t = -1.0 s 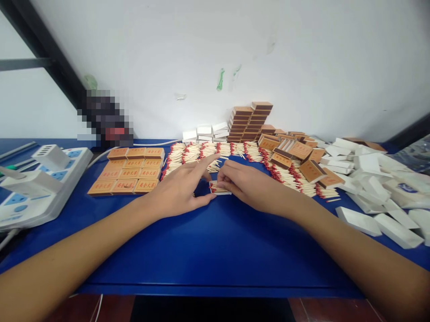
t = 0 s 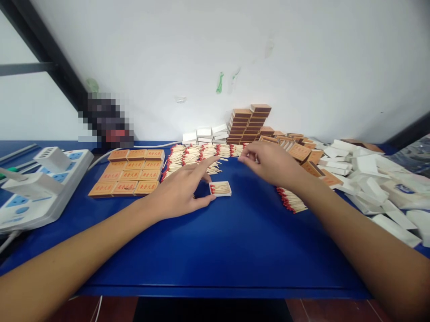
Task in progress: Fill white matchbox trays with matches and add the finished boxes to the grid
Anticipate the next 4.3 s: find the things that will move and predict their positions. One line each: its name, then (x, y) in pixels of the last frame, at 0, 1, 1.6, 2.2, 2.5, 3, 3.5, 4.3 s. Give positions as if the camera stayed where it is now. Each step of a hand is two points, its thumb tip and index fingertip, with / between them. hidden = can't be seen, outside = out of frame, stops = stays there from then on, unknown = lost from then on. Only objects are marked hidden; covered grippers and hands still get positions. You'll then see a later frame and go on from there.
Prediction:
red-tipped match: hidden (237, 164) (231, 167) (232, 169) (230, 169) (235, 169) (235, 169) (231, 171)
right hand: (239, 160)/(243, 165) (246, 165)/(250, 169) (247, 160)/(239, 152) (231, 166)/(231, 168) (230, 166)/(234, 169) (239, 160)/(239, 165) (235, 160)/(240, 168) (236, 169)/(239, 173)

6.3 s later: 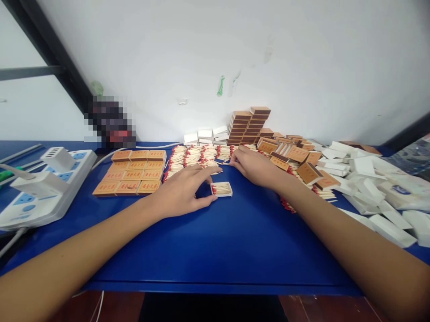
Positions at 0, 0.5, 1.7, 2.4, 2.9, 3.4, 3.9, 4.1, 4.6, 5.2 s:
red-tipped match: (226, 164) (218, 183) hidden hidden hidden hidden hidden hidden hidden hidden
red-tipped match: hidden hidden (230, 165) (232, 167) (229, 169) (231, 171) (228, 172) (223, 176) hidden hidden
left hand: (215, 196)/(223, 173) (212, 194)/(221, 161) (216, 196)/(217, 192) (217, 197)/(218, 188) (215, 196)/(221, 174) (214, 194)/(222, 167) stops
right hand: (232, 161)/(233, 165) (224, 184)/(227, 186) (235, 163)/(236, 167) (237, 165)/(240, 169) (235, 164)/(237, 168) (238, 170)/(241, 174) (234, 168)/(237, 173) (229, 173)/(232, 178) (247, 157)/(251, 162) (236, 159)/(238, 161)

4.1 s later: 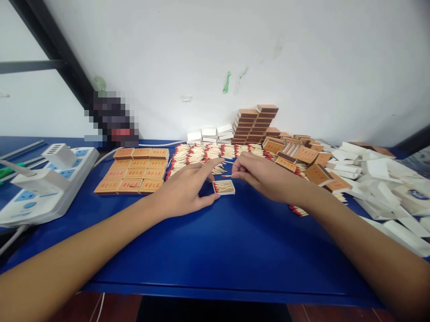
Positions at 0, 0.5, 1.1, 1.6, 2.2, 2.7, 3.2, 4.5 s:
red-tipped match: hidden hidden hidden hidden hidden (229, 163) (223, 180) hidden
right hand: (234, 173)/(237, 179) (252, 157)/(256, 162) (240, 159)/(243, 160) (232, 162)/(232, 163) (236, 166)/(239, 170) (235, 161)/(237, 165) (230, 179)/(233, 184) (247, 160)/(250, 165)

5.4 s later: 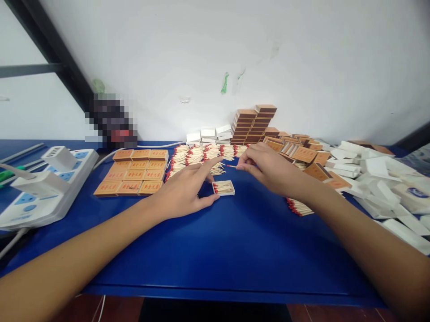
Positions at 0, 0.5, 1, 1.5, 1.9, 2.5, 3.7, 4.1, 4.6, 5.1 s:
red-tipped match: (232, 166) (223, 182) hidden hidden hidden hidden hidden hidden hidden hidden
red-tipped match: hidden hidden hidden (227, 160) (231, 159) (222, 180) hidden hidden hidden hidden
left hand: (216, 195)/(224, 160) (216, 195)/(224, 159) (216, 195)/(225, 158) (216, 194)/(225, 158) (216, 194)/(223, 157) (214, 194)/(223, 156) (217, 194)/(223, 176) (217, 194)/(223, 174) (217, 195)/(224, 175) (216, 194)/(223, 166)
right hand: (239, 164)/(241, 170) (229, 180)/(233, 184) (232, 162)/(227, 159) (229, 163)/(232, 167) (238, 158)/(241, 163) (229, 177)/(231, 182) (230, 161)/(229, 161) (231, 160)/(229, 161) (231, 160)/(229, 160) (239, 158)/(238, 163)

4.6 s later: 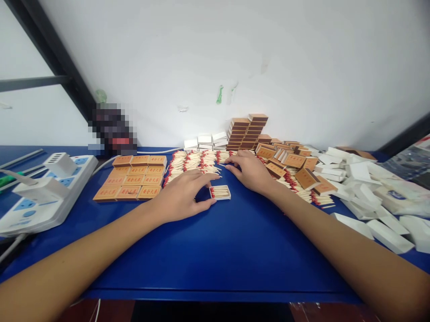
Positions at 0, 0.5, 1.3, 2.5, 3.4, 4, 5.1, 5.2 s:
left hand: (214, 199)/(220, 179) (213, 198)/(220, 171) (213, 198)/(220, 166) stops
right hand: (227, 165)/(226, 166) (234, 164)/(234, 168) (229, 176)/(229, 178) (231, 166)/(232, 170) (232, 169)/(231, 170) (235, 167)/(235, 170) (230, 166)/(230, 169) (231, 165)/(231, 169)

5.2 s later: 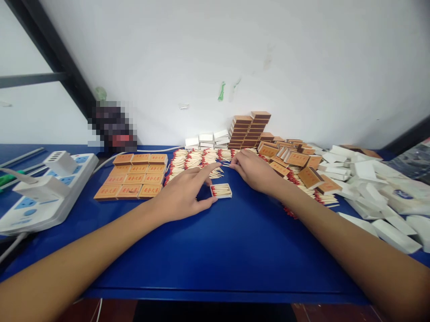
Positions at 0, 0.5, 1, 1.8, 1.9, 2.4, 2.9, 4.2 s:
red-tipped match: (226, 165) (219, 186) hidden hidden hidden hidden hidden hidden
red-tipped match: hidden hidden hidden hidden hidden (225, 166) (228, 168) (220, 183)
right hand: (232, 164)/(233, 168) (226, 187)/(229, 191) (233, 166)/(235, 166) (230, 165)/(225, 162) (230, 164)/(225, 162) (230, 165)/(230, 166) (234, 165)/(235, 169) (227, 181)/(227, 186)

